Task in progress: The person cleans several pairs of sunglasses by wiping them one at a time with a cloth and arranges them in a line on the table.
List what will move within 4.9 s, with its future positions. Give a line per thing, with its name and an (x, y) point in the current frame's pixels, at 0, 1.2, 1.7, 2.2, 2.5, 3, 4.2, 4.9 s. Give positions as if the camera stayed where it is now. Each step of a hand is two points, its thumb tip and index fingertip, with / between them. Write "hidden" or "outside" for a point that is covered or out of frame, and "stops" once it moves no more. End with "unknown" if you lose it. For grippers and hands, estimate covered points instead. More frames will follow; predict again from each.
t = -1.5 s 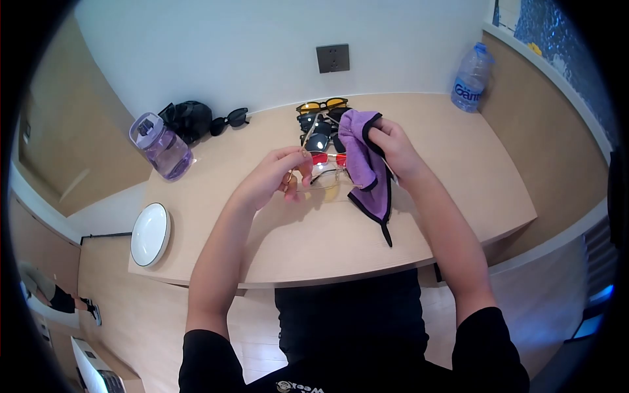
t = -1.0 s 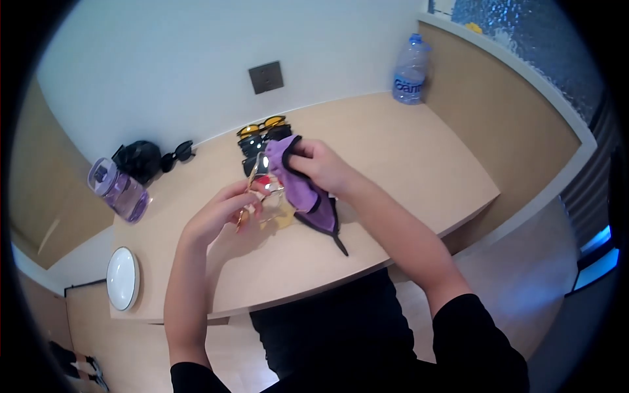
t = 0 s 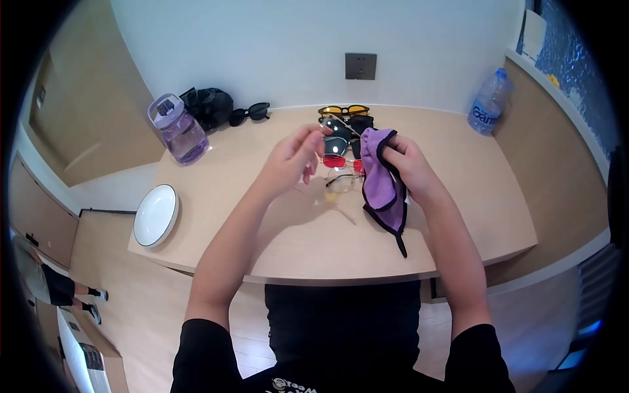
yellow-lens gold-frame aviator sunglasses: (319, 140) (323, 143) (326, 151) (351, 161) (368, 170) (360, 166) (358, 141) (369, 131)
purple and black cleaning cloth: (381, 180) (365, 173) (387, 164) (401, 156) (405, 153) (416, 144) (379, 168) (371, 180)
left hand: (318, 135)/(331, 135) (287, 119)/(309, 121) (323, 133)/(320, 132) (327, 134)/(328, 129) (354, 171)/(354, 154) (348, 164)/(344, 147) (346, 165)/(347, 129) (358, 182)/(356, 138)
right hand: (377, 146)/(368, 147) (356, 160)/(354, 149) (393, 129)/(391, 126) (415, 121)/(412, 117) (418, 119)/(416, 112) (437, 115)/(436, 108) (389, 132)/(377, 134) (371, 148)/(360, 148)

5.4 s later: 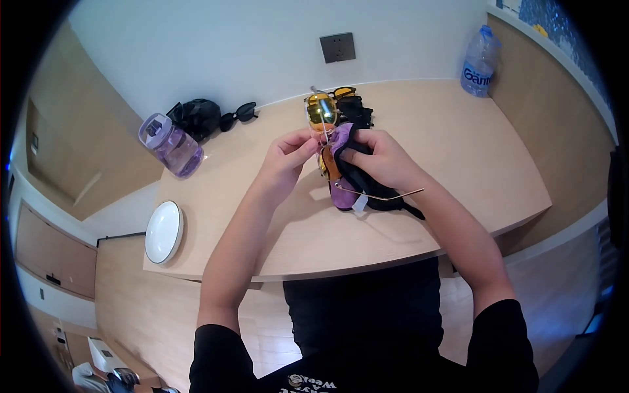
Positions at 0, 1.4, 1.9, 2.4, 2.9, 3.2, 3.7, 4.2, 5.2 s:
yellow-lens gold-frame aviator sunglasses: (325, 136) (319, 126) (286, 109) (311, 122) (306, 117) (288, 110) (326, 135) (321, 139) (417, 84)
purple and black cleaning cloth: (351, 171) (348, 175) (352, 150) (333, 171) (345, 169) (351, 163) (350, 163) (344, 169) (409, 128)
left hand: (312, 142)/(323, 136) (305, 124)/(312, 120) (278, 116)/(284, 106) (299, 131)/(300, 117) (293, 122)/(301, 111) (282, 116)/(286, 108) (328, 147)/(311, 112) (324, 141)/(303, 111) (337, 176)/(331, 145)
right hand: (341, 153)/(332, 147) (344, 144)/(333, 140) (357, 125)/(345, 123) (336, 151)/(324, 140) (344, 136)/(330, 138) (351, 133)/(335, 133) (344, 147)/(339, 142) (337, 153)/(333, 145) (424, 86)/(411, 68)

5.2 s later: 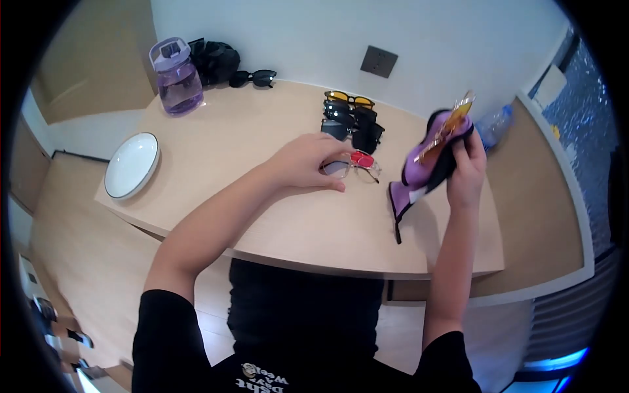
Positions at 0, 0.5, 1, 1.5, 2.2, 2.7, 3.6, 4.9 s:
yellow-lens gold-frame aviator sunglasses: (445, 130) (349, 187) (344, 184) stops
purple and black cleaning cloth: (427, 162) (391, 208) (403, 172) (453, 161) (447, 162) (421, 89) (273, 99) (405, 188)
black plastic-frame sunglasses: (253, 79) (253, 79) (253, 79) (253, 79) (253, 79) (253, 79) (246, 72) (359, 147)
left hand: (344, 176)/(348, 146) (329, 163)/(335, 148) (338, 189)/(344, 163) (350, 183)/(356, 170) outside (159, 379)/outside (186, 168)/(189, 155) (349, 129)/(352, 113)
right hand: (455, 136)/(452, 117) (357, 175)/(353, 170) (408, 142)/(403, 137) (476, 142)/(470, 134) (469, 141)/(460, 134) (440, 48)/(446, 44) (257, 76)/(259, 73) (398, 153)/(398, 144)

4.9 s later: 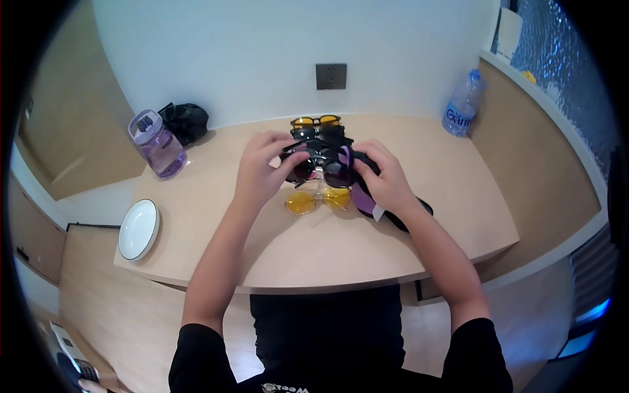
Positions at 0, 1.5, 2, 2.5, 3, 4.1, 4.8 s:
purple and black cleaning cloth: (371, 195) (396, 164) (364, 175) (370, 173) (379, 180) (363, 203) (371, 174)
black plastic-frame sunglasses: (318, 169) (307, 131) (340, 146) (359, 159) (360, 161) (368, 150) (332, 121)
left hand: (301, 157)/(297, 142) (265, 131)/(274, 127) (310, 168)/(306, 159) (334, 195)/(339, 186) (330, 188)/(336, 178) (344, 181)/(349, 173) (301, 148)/(309, 151)
right hand: (355, 163)/(352, 155) (415, 133)/(397, 131) (379, 148)/(365, 129) (381, 141)/(375, 138) (379, 141)/(373, 144) (361, 152)/(353, 161) (397, 135)/(361, 139)

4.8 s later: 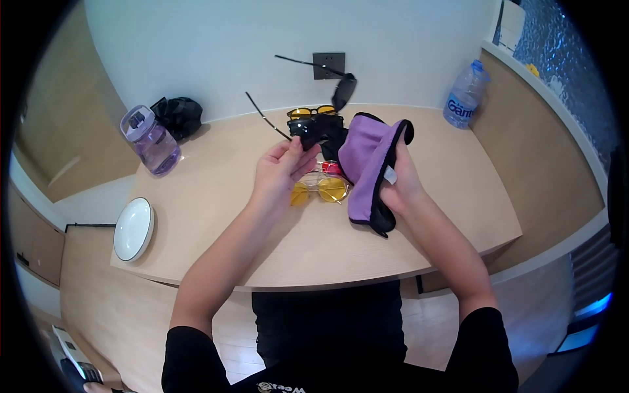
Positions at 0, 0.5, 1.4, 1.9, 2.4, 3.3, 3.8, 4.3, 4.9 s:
purple and black cleaning cloth: (372, 167) (364, 178) (378, 166) (380, 175) (370, 175) (350, 170) (357, 182) (365, 171) (360, 170)
black plastic-frame sunglasses: (330, 111) (368, 149) (362, 151) (358, 155) (350, 145) (334, 133) (342, 153) (323, 142) (337, 156)
left hand: (298, 140)/(306, 143) (338, 173)/(338, 169) (321, 162)/(322, 158) (320, 154)/(321, 152) (308, 146)/(309, 145) (329, 174)/(332, 162) (332, 169)/(320, 132) (318, 151)/(304, 121) (337, 173)/(325, 143)
right hand: (400, 126)/(361, 130) (369, 137)/(375, 123) (401, 120)/(384, 116) (414, 117)/(371, 123) (379, 143)/(370, 114) (356, 152)/(338, 148) (357, 163)/(345, 158) (385, 133)/(352, 136) (353, 165)/(356, 139)

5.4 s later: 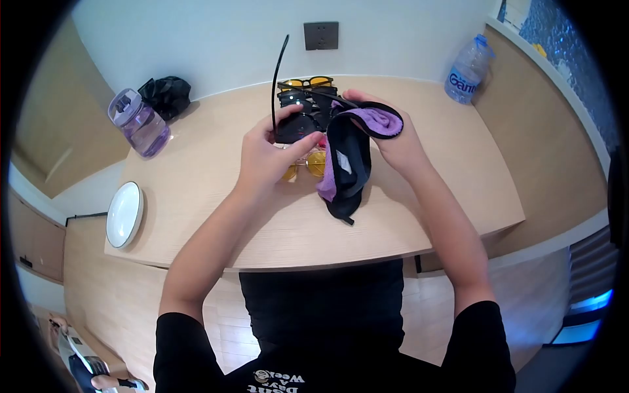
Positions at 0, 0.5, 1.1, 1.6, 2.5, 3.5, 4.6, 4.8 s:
purple and black cleaning cloth: (351, 152) (352, 154) (350, 128) (348, 148) (352, 141) (352, 142) (358, 141) (360, 139)
black plastic-frame sunglasses: (319, 120) (299, 115) (311, 116) (309, 124) (313, 120) (322, 120) (310, 116) (314, 117)
left hand: (320, 139)/(305, 110) (310, 134)/(281, 92) (307, 128)/(285, 99) (282, 105)/(301, 119) (286, 106)/(300, 123) (322, 142)/(306, 130) (285, 108)/(281, 86) (289, 113)/(289, 90)
right hand: (355, 118)/(350, 96) (365, 109)/(350, 118) (340, 133)/(335, 106) (339, 154)/(340, 128) (347, 129)/(336, 111) (352, 134)/(347, 125) (355, 116)/(353, 104) (365, 105)/(357, 99)

